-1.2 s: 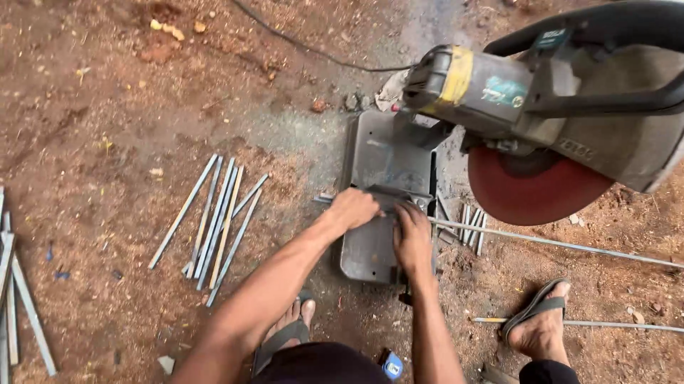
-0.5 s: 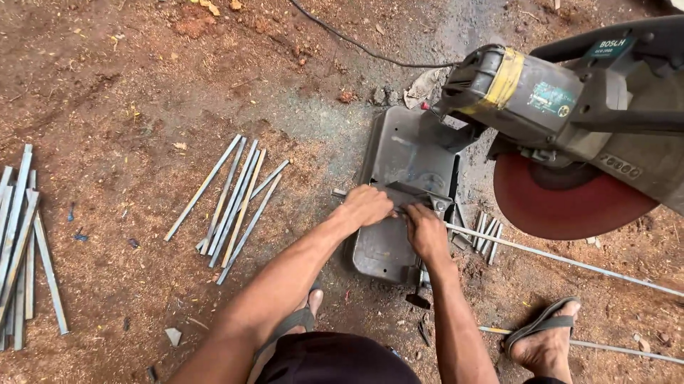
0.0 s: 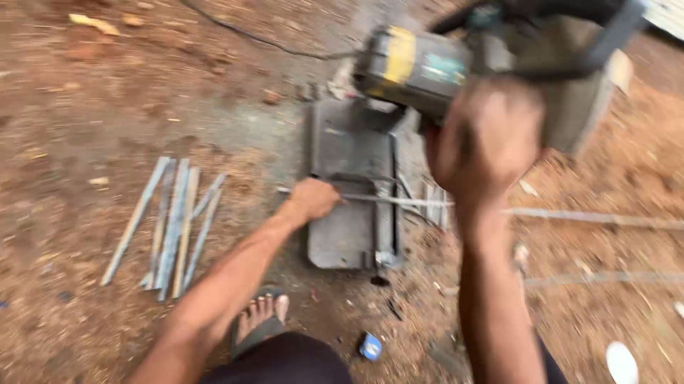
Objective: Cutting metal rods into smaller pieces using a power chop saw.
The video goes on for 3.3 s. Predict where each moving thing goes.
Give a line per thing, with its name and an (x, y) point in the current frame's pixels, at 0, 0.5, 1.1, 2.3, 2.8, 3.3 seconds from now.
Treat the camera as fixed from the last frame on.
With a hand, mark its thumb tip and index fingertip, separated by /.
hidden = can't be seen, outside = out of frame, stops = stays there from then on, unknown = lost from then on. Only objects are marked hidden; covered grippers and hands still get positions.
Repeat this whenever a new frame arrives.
long metal rod: (518, 212) (524, 214) (490, 191) (553, 215) (476, 195) (515, 202)
chop saw with red cutting disc: (438, 91) (460, 128) (412, 119) (427, 149) (417, 135) (444, 109)
left hand: (334, 203)/(327, 203) (333, 190)/(331, 188) (314, 189)/(308, 179) (342, 195)/(329, 194) (316, 189)/(311, 184) (485, 210)/(485, 207)
right hand: (455, 105)/(461, 91) (533, 59)/(545, 51) (481, 39)/(474, 35) (488, 104)/(509, 84) (489, 104)/(500, 93) (548, 211)/(544, 202)

